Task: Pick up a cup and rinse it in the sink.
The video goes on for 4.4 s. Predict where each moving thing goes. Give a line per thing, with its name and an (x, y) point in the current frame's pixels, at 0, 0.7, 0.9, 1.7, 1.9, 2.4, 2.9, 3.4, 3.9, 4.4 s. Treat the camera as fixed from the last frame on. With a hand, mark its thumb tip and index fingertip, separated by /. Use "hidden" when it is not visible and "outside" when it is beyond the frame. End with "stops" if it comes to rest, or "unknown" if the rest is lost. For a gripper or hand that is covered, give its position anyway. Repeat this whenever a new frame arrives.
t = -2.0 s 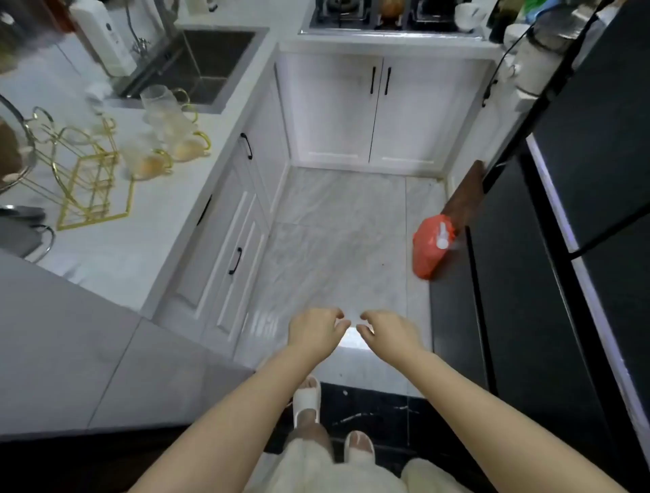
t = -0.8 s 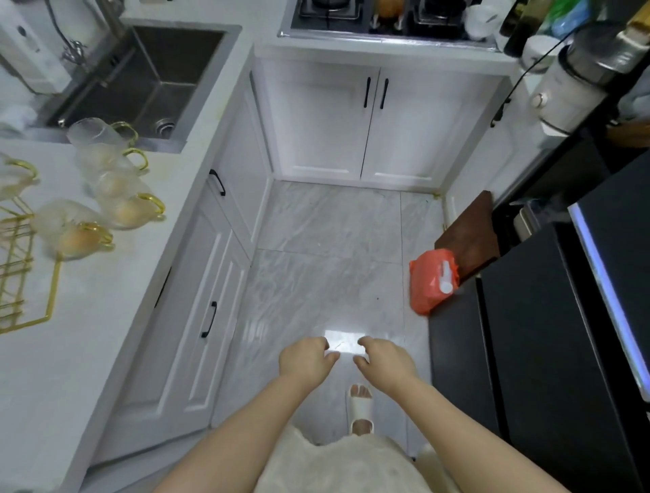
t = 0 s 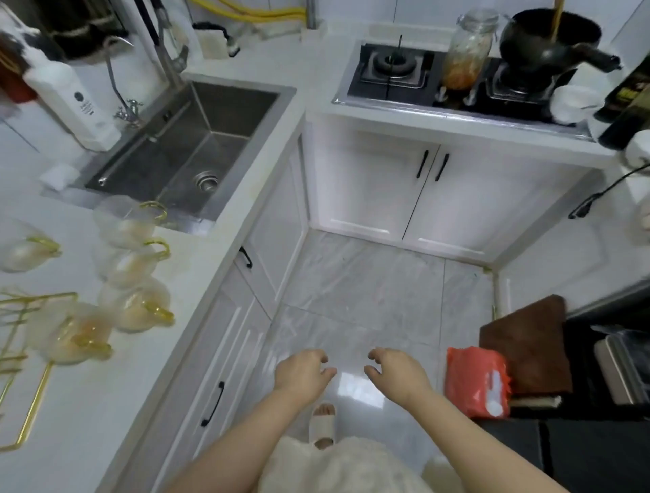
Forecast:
glass cup with gold handle: (124, 221) (124, 221) (124, 221) (124, 221) (124, 221) (124, 221) (124, 221) (124, 221) (129, 217) (175, 132)
left hand: (335, 363)/(325, 354) (370, 239)/(361, 240) (375, 220)/(365, 223) (326, 163)/(321, 170) (321, 154)/(317, 165) (277, 114)/(271, 123) (204, 145)/(198, 155) (149, 187)/(139, 205) (158, 199)/(153, 206) (183, 135)/(178, 132)
right hand: (367, 362)/(369, 351) (398, 238)/(397, 237) (396, 213)/(394, 213) (341, 157)/(338, 159) (335, 147)/(334, 153) (280, 113)/(273, 115) (224, 141)/(213, 143) (172, 172)/(158, 178) (169, 167)/(156, 174) (187, 116)/(163, 111)

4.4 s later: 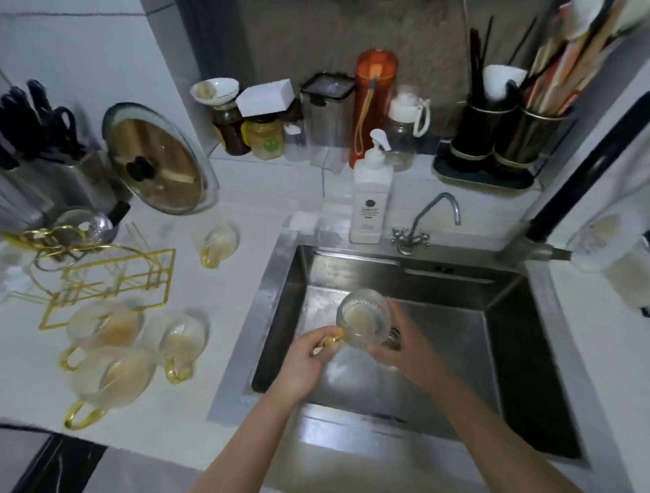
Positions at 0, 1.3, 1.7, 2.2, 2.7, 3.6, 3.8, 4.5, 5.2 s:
glass cup with gold handle: (364, 318) (485, 292) (485, 297) (481, 300) (474, 315) (465, 319) (466, 313) (466, 323) (476, 308)
left hand: (338, 344)/(344, 333) (477, 293)/(490, 281) (475, 298)/(481, 287) (470, 300)/(476, 289) (459, 316)/(462, 308) (448, 307)/(448, 303) (464, 300)/(459, 294) (483, 289)/(464, 298) (477, 298)/(466, 288)
right hand: (358, 346)/(374, 300) (569, 262)/(553, 265) (570, 262)/(556, 268) (568, 263)/(558, 269) (484, 334)/(501, 292) (472, 327)/(486, 302) (478, 314)/(486, 299) (491, 288)/(480, 302) (484, 327)/(494, 295)

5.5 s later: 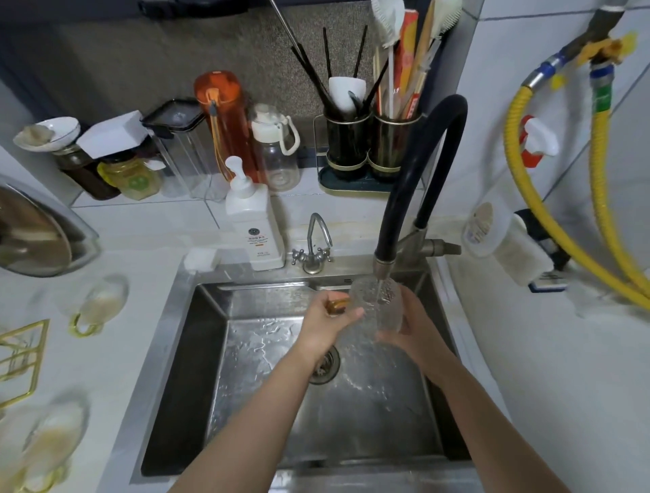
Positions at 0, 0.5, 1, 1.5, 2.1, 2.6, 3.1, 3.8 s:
glass cup with gold handle: (376, 307) (388, 325) (364, 337) (355, 338) (357, 305) (358, 307) (361, 301) (367, 306)
left hand: (362, 313)/(349, 301) (373, 334)/(359, 319) (354, 328)/(342, 318) (365, 309)/(318, 282) (354, 289)/(333, 272) (348, 275)/(355, 279) (346, 268)/(358, 284) (388, 338)/(364, 271)
right hand: (366, 336)/(379, 292) (378, 355)/(390, 309) (362, 359)/(370, 322) (363, 317)/(362, 325) (364, 310)/(375, 302) (352, 296)/(338, 291) (347, 319)/(336, 305) (361, 284)/(350, 293)

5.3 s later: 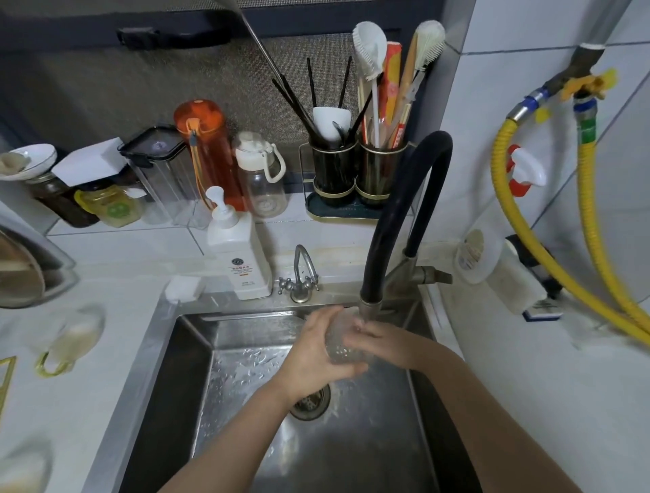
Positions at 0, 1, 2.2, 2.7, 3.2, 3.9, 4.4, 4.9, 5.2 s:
glass cup with gold handle: (346, 336) (350, 340) (343, 343) (356, 343) (350, 349) (358, 356) (371, 364) (359, 351) (376, 350)
left hand: (368, 367)/(345, 304) (347, 317)/(346, 306) (337, 305)/(334, 301) (339, 315)/(331, 305) (342, 320)/(329, 310) (326, 312)/(336, 319) (345, 316)/(352, 323) (344, 310)/(327, 301) (351, 316)/(334, 311)
right hand: (339, 334)/(333, 336) (339, 350)/(325, 330) (342, 361)/(336, 350) (352, 347)/(343, 354) (356, 329)/(348, 342) (367, 334)/(358, 340) (353, 385)/(360, 338) (362, 328)/(358, 322) (385, 326)/(377, 316)

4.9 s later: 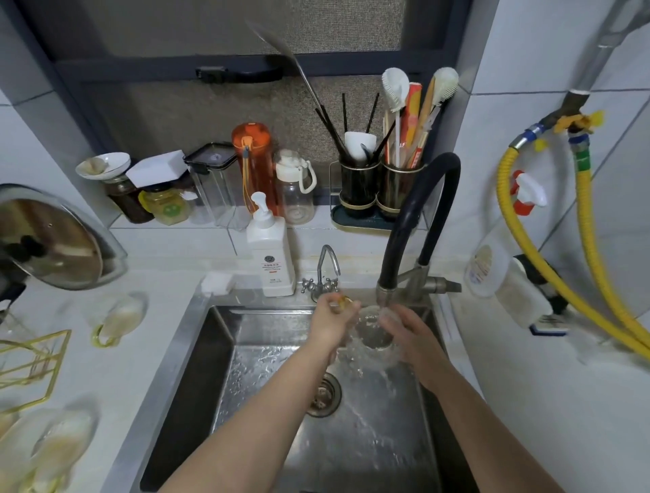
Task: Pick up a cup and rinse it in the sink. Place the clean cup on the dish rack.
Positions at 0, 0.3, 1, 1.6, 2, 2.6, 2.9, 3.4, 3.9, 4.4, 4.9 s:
glass cup with gold handle: (374, 337) (389, 338) (389, 351) (383, 348) (360, 381) (282, 396) (250, 391) (75, 427) outside outside outside
left hand: (362, 301)/(347, 294) (368, 308)/(353, 303) (379, 327)/(374, 310) (361, 318)/(357, 314) (348, 355)/(338, 328) (277, 385)/(269, 363) (236, 386)/(234, 372) (57, 433)/(47, 433) outside outside outside
right hand: (378, 316)/(374, 312) (397, 315)/(391, 309) (423, 298)/(434, 286) (399, 341)/(394, 324) (360, 370)/(371, 363) (294, 392)/(291, 388) (251, 396)/(279, 367) (88, 429)/(113, 402) outside outside outside

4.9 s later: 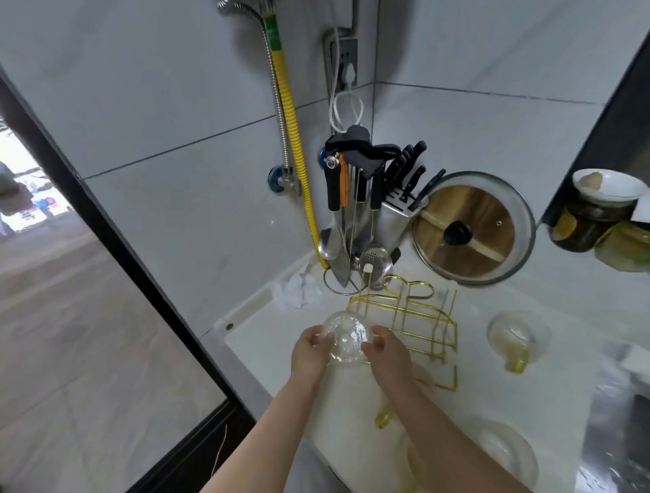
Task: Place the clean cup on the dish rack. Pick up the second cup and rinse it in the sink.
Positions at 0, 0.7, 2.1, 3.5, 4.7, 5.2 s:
glass cup with gold handle: (411, 387) (411, 387) (423, 405) outside outside outside
glass cup with gold handle: (427, 462) (427, 462) outside outside stops
left hand: (331, 333)/(327, 329) (335, 347)/(325, 330) (401, 434)/(404, 434) outside outside outside
right hand: (364, 341)/(370, 326) (368, 358)/(374, 334) outside/(462, 466) outside outside outside

